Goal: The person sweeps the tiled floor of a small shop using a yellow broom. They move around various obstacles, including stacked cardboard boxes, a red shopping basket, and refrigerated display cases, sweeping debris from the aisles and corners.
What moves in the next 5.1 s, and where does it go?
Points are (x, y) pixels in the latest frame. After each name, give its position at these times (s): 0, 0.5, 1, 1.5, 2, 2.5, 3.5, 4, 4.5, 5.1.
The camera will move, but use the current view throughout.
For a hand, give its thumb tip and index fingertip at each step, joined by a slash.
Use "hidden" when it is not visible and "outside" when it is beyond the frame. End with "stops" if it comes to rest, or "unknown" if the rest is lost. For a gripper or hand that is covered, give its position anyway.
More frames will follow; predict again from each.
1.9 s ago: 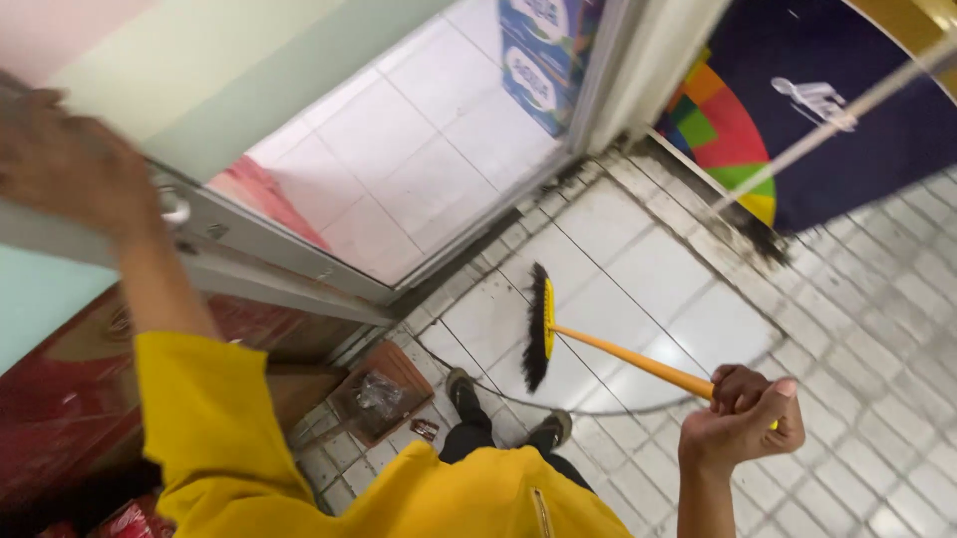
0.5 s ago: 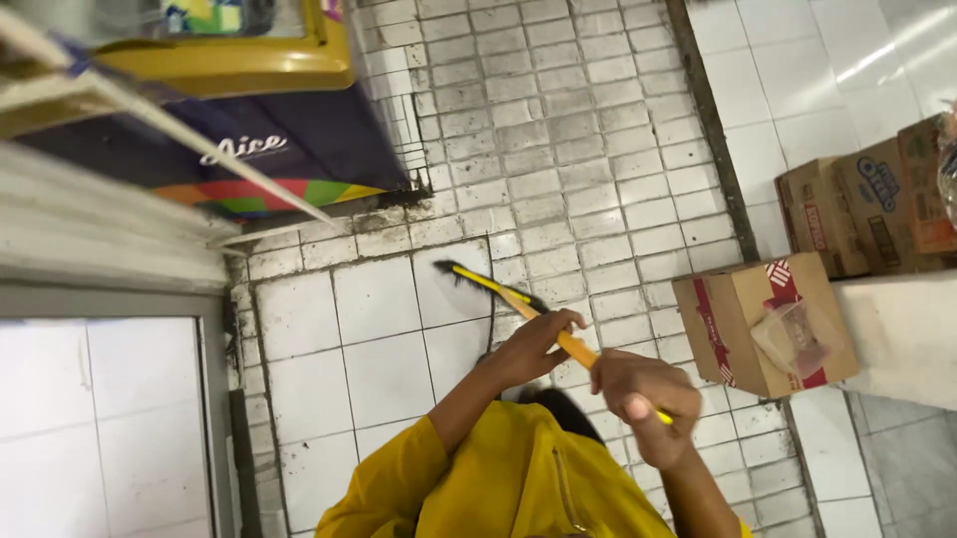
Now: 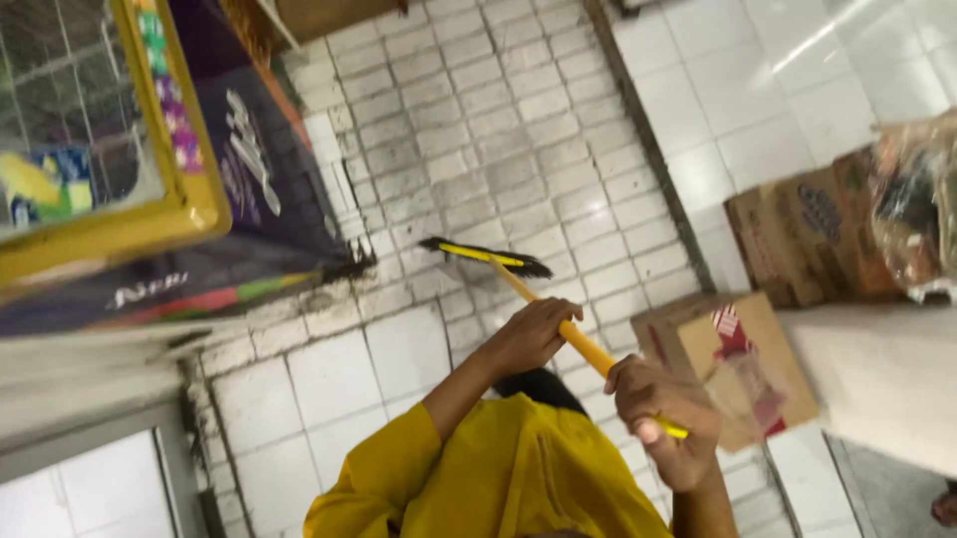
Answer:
yellow broom with black bristles: (520, 288) (549, 50) outside outside outside outside outside outside (537, 17) outside
left hand: (568, 335)/(576, 321) (584, 143)/(592, 130) (579, 24)/(591, 6) (605, 59)/(602, 46) outside (679, 41)/(657, 38) (708, 55)/(671, 71) (680, 4)/(660, 9) (605, 63)/(581, 77) outside
right hand: (634, 427)/(633, 442) (631, 91)/(653, 118) outside outside outside outside outside outside outside outside

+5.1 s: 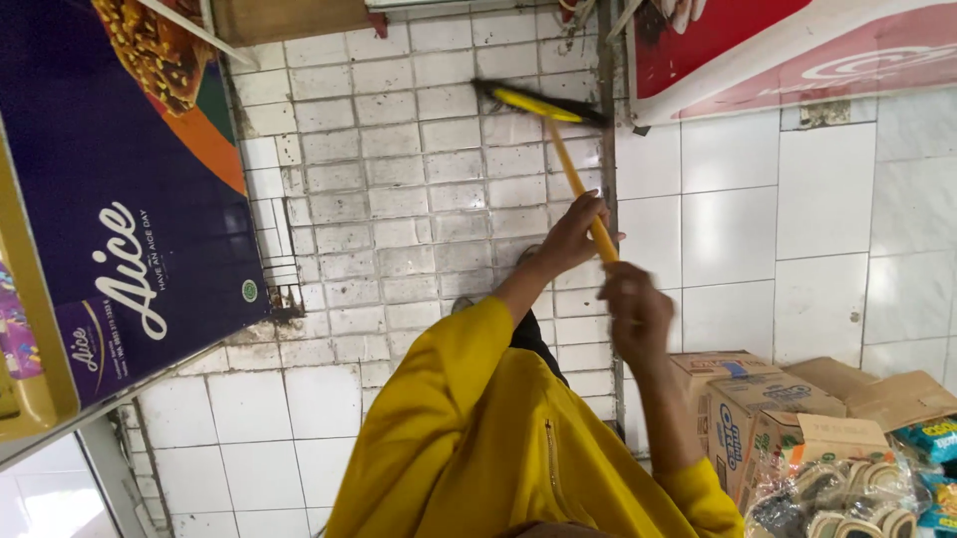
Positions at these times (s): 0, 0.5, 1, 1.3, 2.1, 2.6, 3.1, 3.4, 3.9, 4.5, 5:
yellow broom with black bristles: (571, 173) (490, 258) (580, 267) (523, 321) (625, 367) (464, 387) (355, 428) (388, 395) (294, 456) (345, 432) (381, 493)
left hand: (621, 239)/(600, 228) (570, 305)/(544, 299) (668, 369)/(627, 349) (604, 362)/(579, 355) (703, 424)/(673, 409) (540, 406)/(526, 400) (454, 406)/(437, 412) (487, 381)/(478, 362) (390, 404)/(383, 396) (437, 400)/(430, 394) (506, 513)/(484, 511)
right hand: (626, 284)/(605, 273) (625, 325)/(596, 307) (702, 449)/(703, 411) (659, 400)/(635, 358) (747, 487)/(753, 477) (561, 490)/(538, 458) (459, 482)/(447, 454) (495, 481)/(477, 450) (355, 457)/(341, 449) (417, 450)/(400, 444) outside

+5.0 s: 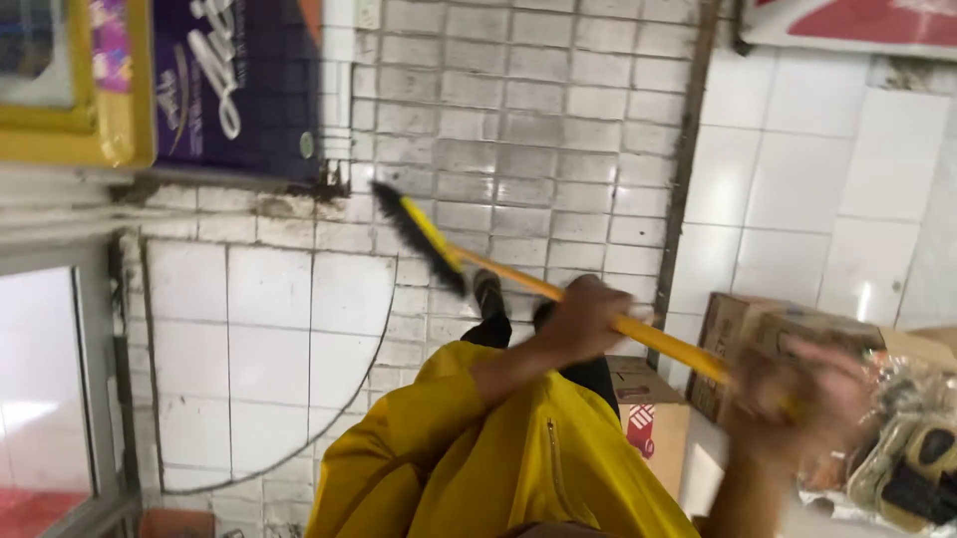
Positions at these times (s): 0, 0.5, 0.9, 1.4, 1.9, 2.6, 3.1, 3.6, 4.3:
yellow broom with black bristles: (516, 278) (668, 237) (514, 259) (666, 256) (721, 269) (635, 351) (440, 374) (588, 455) (604, 426)
left hand: (644, 321)/(614, 323) (699, 288)/(677, 289) (570, 290)/(553, 288) (725, 294)/(701, 311) (716, 335)/(705, 327) (662, 416)/(653, 405) (489, 399)/(485, 388) outside/(630, 522) (633, 486)/(628, 471)
right hand: (743, 365)/(775, 362) (697, 319)/(674, 305) (631, 297)/(608, 295) (825, 424)/(798, 403) (739, 396)/(734, 385) (764, 482)/(743, 465) (542, 449)/(528, 441) outside outside

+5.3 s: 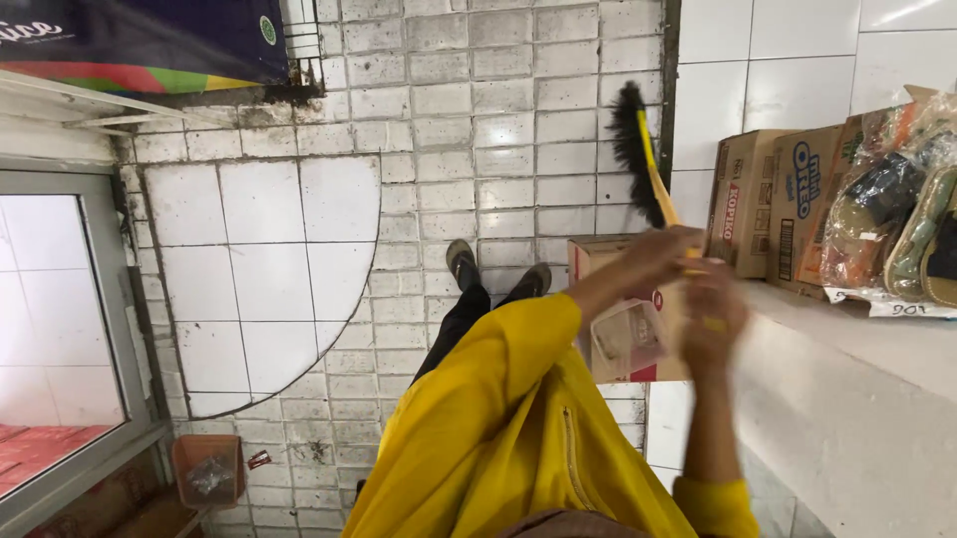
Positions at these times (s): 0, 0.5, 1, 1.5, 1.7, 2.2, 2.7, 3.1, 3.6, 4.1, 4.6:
yellow broom with black bristles: (662, 200) (486, 209) (380, 221) (540, 80) (497, 91) outside outside outside outside outside outside
left hand: (699, 269)/(698, 255) (562, 263)/(558, 249) (501, 249)/(492, 232) (598, 171)/(603, 142) (568, 150)/(563, 139) (821, 22)/(815, 9) outside outside outside outside outside
right hand: (722, 294)/(703, 275) (570, 261)/(543, 255) (560, 202)/(539, 206) (620, 124)/(600, 116) (649, 73)/(627, 74) outside outside outside outside outside unknown

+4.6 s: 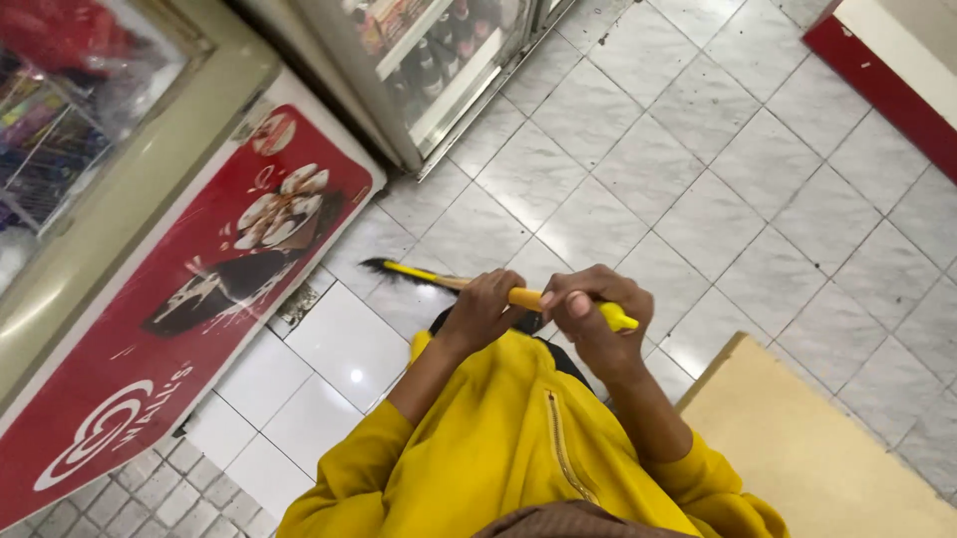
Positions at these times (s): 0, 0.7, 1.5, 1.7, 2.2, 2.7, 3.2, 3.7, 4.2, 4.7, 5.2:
yellow broom with black bristles: (456, 284) outside outside outside outside outside outside outside outside outside outside
left hand: (530, 303)/(516, 292) (846, 66)/(849, 48) outside outside outside outside outside outside outside outside outside
right hand: (572, 296)/(545, 301) outside outside outside outside outside outside outside outside outside outside

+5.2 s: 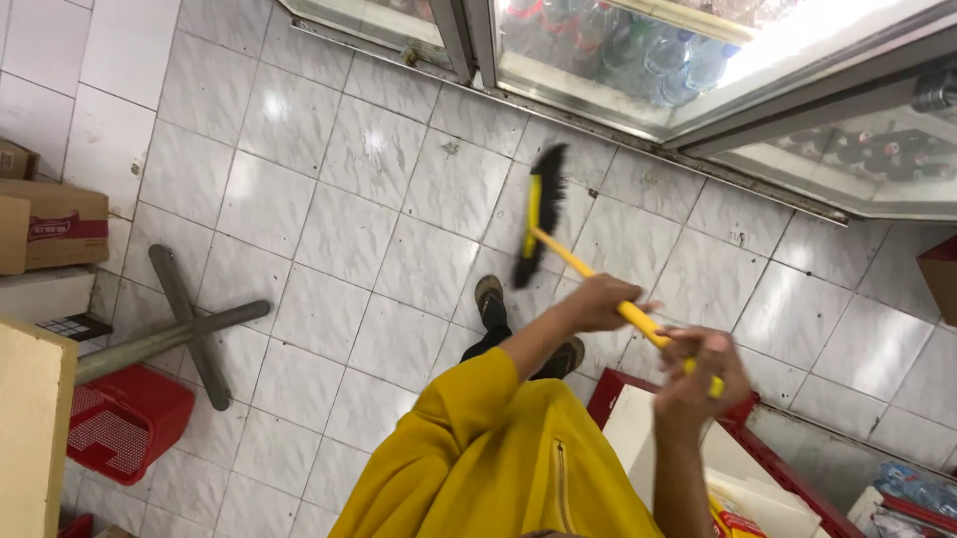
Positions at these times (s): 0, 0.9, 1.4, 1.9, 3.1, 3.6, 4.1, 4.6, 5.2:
yellow broom with black bristles: (568, 259) (673, 345) (812, 395) (615, 352) (715, 443) (623, 439) (391, 348) (402, 462) (487, 531)
left hand: (652, 309)/(623, 310) (827, 503)/(808, 478) (782, 440)/(794, 433) (652, 421)/(648, 404) (695, 499)/(696, 480) (650, 514)/(624, 488) (452, 385)/(452, 374) outside outside
right hand: (728, 338)/(682, 337) outside (840, 470)/(792, 449) (764, 495)/(709, 473) outside/(643, 517) outside (487, 465)/(468, 452) outside outside

